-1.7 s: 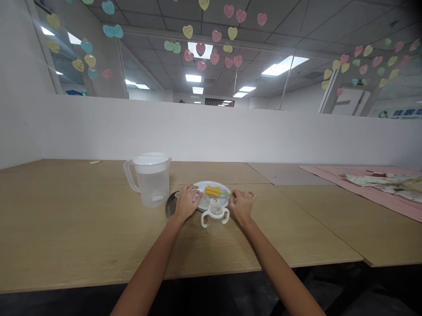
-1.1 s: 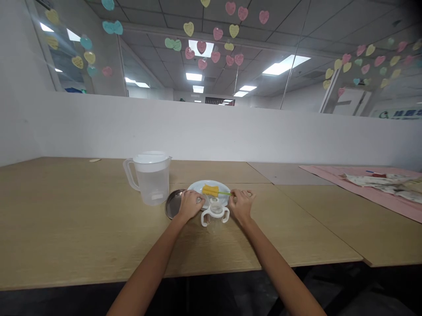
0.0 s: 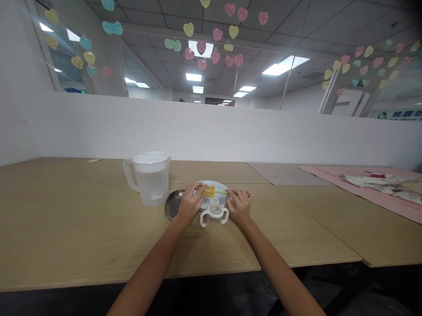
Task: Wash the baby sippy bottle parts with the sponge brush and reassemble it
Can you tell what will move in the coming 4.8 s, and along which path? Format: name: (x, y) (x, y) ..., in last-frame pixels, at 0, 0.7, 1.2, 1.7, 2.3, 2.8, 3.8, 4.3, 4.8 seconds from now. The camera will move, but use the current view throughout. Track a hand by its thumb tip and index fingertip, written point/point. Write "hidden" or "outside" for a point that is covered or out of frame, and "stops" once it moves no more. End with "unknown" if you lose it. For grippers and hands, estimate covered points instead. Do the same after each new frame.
clear dome bottle cap: (202, 190) (204, 188) (203, 190) (205, 189) (180, 186) (177, 195) (175, 199) stops
clear nipple with weighted straw: hidden hidden hidden hidden (183, 202) (183, 202) hidden hidden (196, 193)
left hand: (201, 195)/(207, 186) (202, 194)/(204, 185) (202, 194)/(203, 184) (204, 194)/(204, 185) (183, 187)/(180, 179) (178, 200)/(179, 185) (204, 198)/(205, 198) (205, 198)/(206, 199) (200, 193)/(201, 193)

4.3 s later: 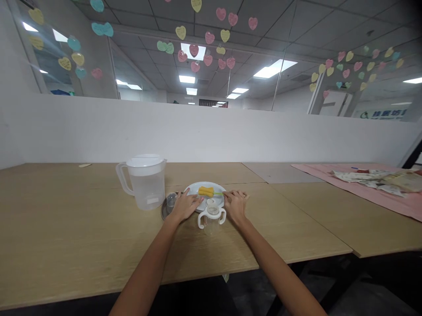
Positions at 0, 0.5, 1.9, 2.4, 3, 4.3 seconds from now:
left hand: (202, 200)/(202, 201) (197, 195)/(197, 194) (195, 195)/(197, 186) (194, 190)/(190, 182) (198, 194)/(195, 186) (195, 193)/(199, 187)

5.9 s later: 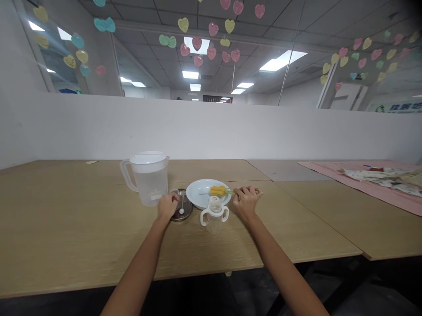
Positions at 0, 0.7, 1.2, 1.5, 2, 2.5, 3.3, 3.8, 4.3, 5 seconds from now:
yellow sponge brush with green handle: (226, 191) (222, 197) (219, 197) (221, 191) (222, 192) (221, 193) (221, 192) (222, 191) (225, 184) (216, 193)
clear sippy bottle with white handles: (214, 216) (214, 216) (214, 216) (214, 216) (214, 216) (214, 216) (216, 216) (217, 217) (192, 193) (187, 195)
white bottle collar ring: (214, 200) (209, 201) (205, 201) (205, 195) (185, 189) (177, 204) (173, 209) stops
left hand: (174, 200)/(178, 200) (176, 198)/(181, 195) (205, 202)/(207, 199) (203, 200)/(204, 195) (188, 194)/(184, 193) (181, 200)/(179, 199) (212, 211)/(210, 195) (224, 220)/(218, 197) (202, 196)/(186, 183) (197, 197)/(198, 186)

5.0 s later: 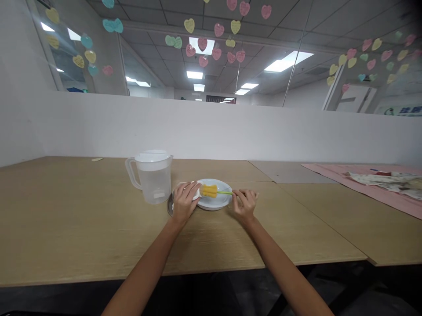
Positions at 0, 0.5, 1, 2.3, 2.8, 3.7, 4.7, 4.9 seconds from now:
yellow sponge brush with green handle: (218, 192) (215, 192) (239, 180) (234, 205) stops
clear sippy bottle with white handles: (189, 194) (194, 193) (186, 190) (220, 218) stops
clear nipple with weighted straw: hidden hidden hidden (185, 193) (186, 198) (184, 194) (198, 189) (202, 193)
thin wire straw brush: hidden hidden (214, 193) (214, 193) (216, 193) (217, 193) (223, 193) (223, 188)
left hand: (199, 196)/(201, 185) (200, 196)/(209, 188) (194, 191)/(181, 177) (180, 196)/(184, 190) (177, 195)/(181, 195) (182, 195)/(182, 198) (198, 190)/(199, 188) (202, 195)/(204, 194)
right hand: (234, 195)/(232, 193) (230, 196)/(229, 195) (249, 195)/(249, 186) (236, 194)/(233, 192) (231, 192)/(228, 187) (231, 196)/(228, 189) (237, 190)/(237, 190) (241, 189)/(243, 186)

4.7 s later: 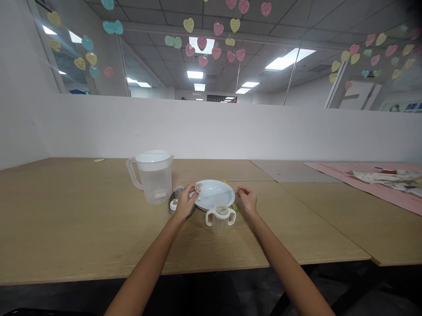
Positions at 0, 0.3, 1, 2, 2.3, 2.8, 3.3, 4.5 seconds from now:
clear nipple with weighted straw: (198, 189) (203, 193) (206, 194) (208, 194) (208, 194) (209, 193) (210, 192) (222, 192)
left hand: (199, 190)/(200, 188) (203, 194)/(204, 193) (203, 196)/(205, 196) (206, 196)/(208, 195) (206, 196)/(208, 195) (207, 195)/(210, 194) (208, 194)/(211, 193) (217, 195)/(222, 192)
right hand: (238, 189)/(238, 189) (241, 188)/(243, 186) (244, 187)/(245, 185) (236, 187)/(237, 183) (234, 188)/(235, 185) (233, 188)/(234, 184) (231, 189)/(232, 187) (227, 193)/(229, 190)

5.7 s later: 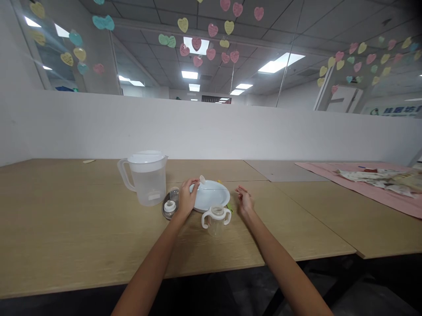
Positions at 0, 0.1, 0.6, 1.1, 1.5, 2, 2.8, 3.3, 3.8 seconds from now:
clear nipple with weighted straw: (201, 181) (201, 180) (199, 184) (200, 196) (198, 184) (195, 183) (213, 198) (217, 209) (217, 209)
left hand: (198, 184)/(199, 182) (197, 183)/(198, 181) (198, 187)/(200, 185) (196, 196)/(199, 196) (200, 187)/(200, 186) (200, 186)/(200, 186) (217, 203)/(215, 201) (176, 194)/(180, 194) (173, 197)/(174, 198)

